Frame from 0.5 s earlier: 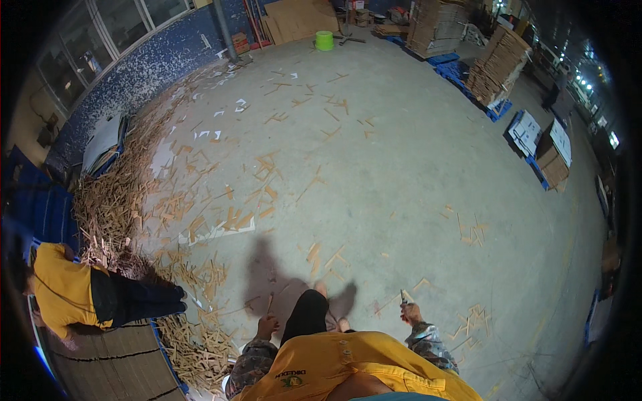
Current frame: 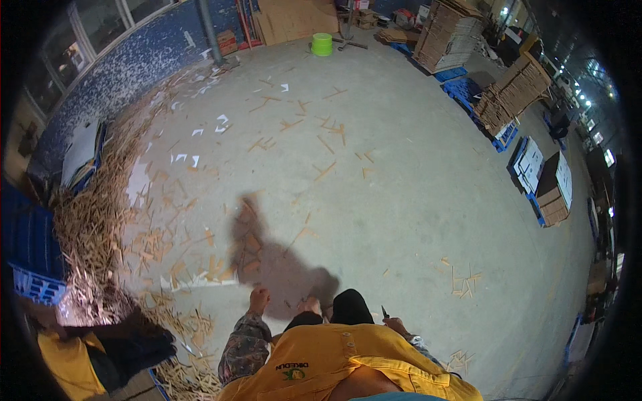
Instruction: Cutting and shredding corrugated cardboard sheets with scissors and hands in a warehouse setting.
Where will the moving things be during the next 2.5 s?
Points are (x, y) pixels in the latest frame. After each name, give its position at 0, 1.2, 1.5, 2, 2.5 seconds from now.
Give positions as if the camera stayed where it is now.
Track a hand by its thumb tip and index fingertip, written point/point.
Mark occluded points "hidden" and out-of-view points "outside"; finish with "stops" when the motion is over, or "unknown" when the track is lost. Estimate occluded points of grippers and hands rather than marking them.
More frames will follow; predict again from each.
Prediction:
scissors: (385, 315) (385, 135) (388, 106) (391, 71) (395, 63)
left hand: (268, 289)/(269, 291) (310, 89)/(309, 91) (330, 73)/(330, 76) (331, 65)/(331, 67) (355, 36)/(354, 39)
right hand: (381, 317)/(383, 323) (380, 136)/(384, 140) (384, 106)/(387, 108) (391, 71)/(391, 73) (393, 63)/(394, 64)

